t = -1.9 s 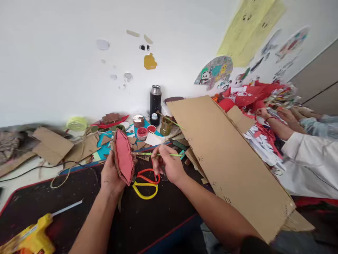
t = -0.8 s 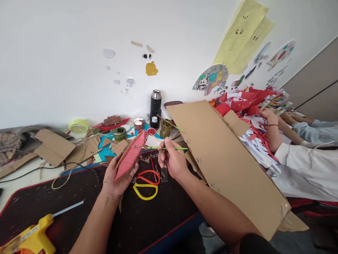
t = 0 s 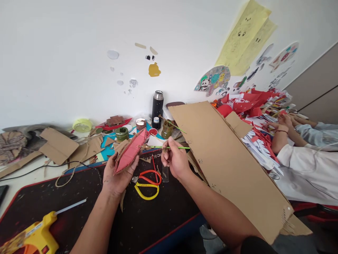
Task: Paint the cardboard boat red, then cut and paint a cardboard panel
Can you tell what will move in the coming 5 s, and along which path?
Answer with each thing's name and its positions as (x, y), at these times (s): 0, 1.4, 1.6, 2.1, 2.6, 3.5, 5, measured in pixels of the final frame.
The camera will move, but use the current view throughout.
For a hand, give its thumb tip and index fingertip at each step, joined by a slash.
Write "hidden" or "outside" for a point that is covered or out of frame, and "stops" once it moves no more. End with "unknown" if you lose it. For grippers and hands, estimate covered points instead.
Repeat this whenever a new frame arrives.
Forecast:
thin green paintbrush: (166, 147) (165, 147) (164, 147) (159, 150) (161, 150) (164, 150) (165, 152)
left hand: (120, 152)/(126, 142) (126, 158)/(121, 139) (131, 162)/(125, 144) (135, 159)/(129, 150) (130, 157)/(127, 154) (130, 157)/(127, 155) (132, 158)/(129, 156)
right hand: (170, 135)/(164, 148) (169, 134)/(164, 147) (167, 134)/(162, 148) (160, 138)/(156, 151) (163, 139)/(159, 151) (164, 140)/(161, 151) (167, 141)/(164, 153)

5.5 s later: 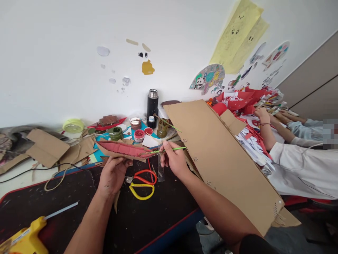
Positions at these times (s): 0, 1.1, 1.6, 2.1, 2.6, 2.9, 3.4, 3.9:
cardboard boat with red interior: (125, 150) (128, 153) (118, 150) (119, 151) (119, 152) (119, 151) (125, 153) (126, 153)
thin green paintbrush: (162, 151) (154, 150) (161, 134) (148, 128) (147, 129) (152, 126) (151, 135) (144, 136)
left hand: (124, 157)/(122, 155) (120, 149)/(127, 142) (106, 147)/(115, 142) (108, 147)/(117, 141) (108, 147)/(119, 143) (107, 148)/(117, 143) (116, 149)/(123, 146) (119, 150)/(123, 146)
right hand: (163, 139)/(160, 151) (153, 139)/(151, 151) (155, 124)/(154, 136) (139, 125)/(143, 133) (137, 126)/(143, 135) (147, 117)/(149, 130) (144, 125)/(145, 139) (139, 125)/(141, 139)

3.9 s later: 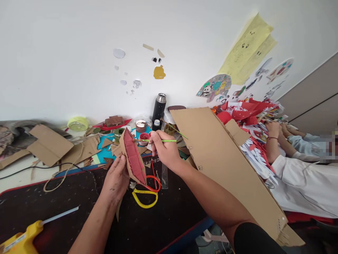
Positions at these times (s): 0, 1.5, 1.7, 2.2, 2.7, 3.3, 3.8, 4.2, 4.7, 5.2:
cardboard boat with red interior: (133, 157) (136, 158) (137, 159) (134, 159) (135, 159) (132, 158) (128, 161) (127, 161) (128, 164) (126, 161)
thin green paintbrush: (155, 141) (155, 140) (154, 140) (153, 140) (153, 137) (152, 138) (149, 145) (150, 148) (150, 143) (151, 146)
left hand: (126, 153)/(129, 149) (130, 155)/(130, 147) (132, 154)/(132, 147) (129, 153)/(129, 147) (129, 153)/(131, 148) (126, 151)/(127, 145) (120, 149)/(129, 145) (118, 150)/(128, 147) (120, 152)/(126, 147) (116, 152)/(121, 149)
right hand: (152, 131)/(151, 144) (152, 128)/(151, 142) (152, 129)/(150, 142) (149, 131)/(148, 143) (150, 128)/(149, 140) (149, 129)/(148, 141) (144, 137)/(145, 149) (146, 139)/(145, 152) (147, 131)/(145, 145) (148, 136)/(146, 149)

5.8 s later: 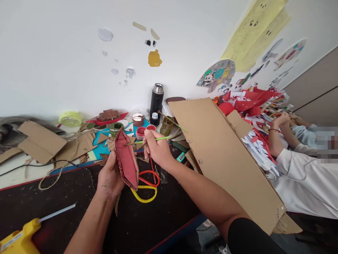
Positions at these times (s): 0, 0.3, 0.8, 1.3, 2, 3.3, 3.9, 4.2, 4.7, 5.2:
thin green paintbrush: (145, 141) (146, 143) (147, 138) (143, 136) (142, 138) (143, 137) (141, 139) (142, 139) (142, 147) (143, 147)
left hand: (116, 148)/(122, 144) (117, 148)/(122, 143) (120, 147)/(121, 143) (122, 148)/(122, 143) (116, 147)/(117, 143) (119, 148)/(120, 143) (122, 148)/(121, 143) (121, 148)/(119, 142) (116, 148)/(112, 142) (117, 148)/(113, 142)
right hand: (144, 128)/(144, 142) (142, 132)/(142, 145) (143, 130)/(142, 142) (139, 127)/(139, 139) (136, 130)/(136, 142) (138, 129)/(138, 140) (134, 132)/(136, 143) (136, 130)/(137, 142) (137, 140)/(138, 152) (138, 137)/(138, 150)

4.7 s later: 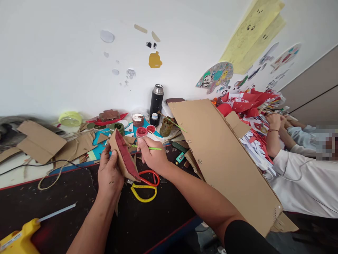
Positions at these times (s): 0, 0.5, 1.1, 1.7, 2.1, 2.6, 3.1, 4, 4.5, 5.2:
thin green paintbrush: (143, 147) (144, 146) (147, 148) (143, 148) (147, 146) (149, 144) (146, 144) (146, 156) (149, 141) (146, 160)
right hand: (138, 140)/(139, 151) (139, 137)/(139, 149) (143, 139)/(143, 151) (137, 141)/(138, 150) (143, 137)/(143, 148) (144, 137)/(142, 148) (143, 137)/(143, 147) (142, 146)/(142, 159) (145, 132)/(144, 144) (142, 152)/(142, 165)

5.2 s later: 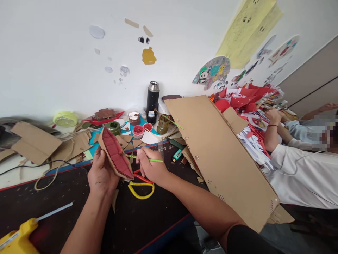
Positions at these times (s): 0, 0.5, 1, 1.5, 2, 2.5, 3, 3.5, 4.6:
thin green paintbrush: (142, 158) (144, 163) (142, 167) (147, 158) (148, 157) (147, 159) (147, 146) (147, 151) (147, 147)
left hand: (106, 147)/(106, 144) (97, 147)/(101, 147) (103, 147)/(104, 147) stops
right hand: (138, 150)/(138, 163) (139, 154)/(141, 167) (136, 157)/(139, 171) (140, 149)/(141, 162) (143, 146)/(144, 160) (145, 148)/(145, 162) (144, 135)/(143, 148) (143, 139)/(145, 153) (143, 135)/(145, 149)

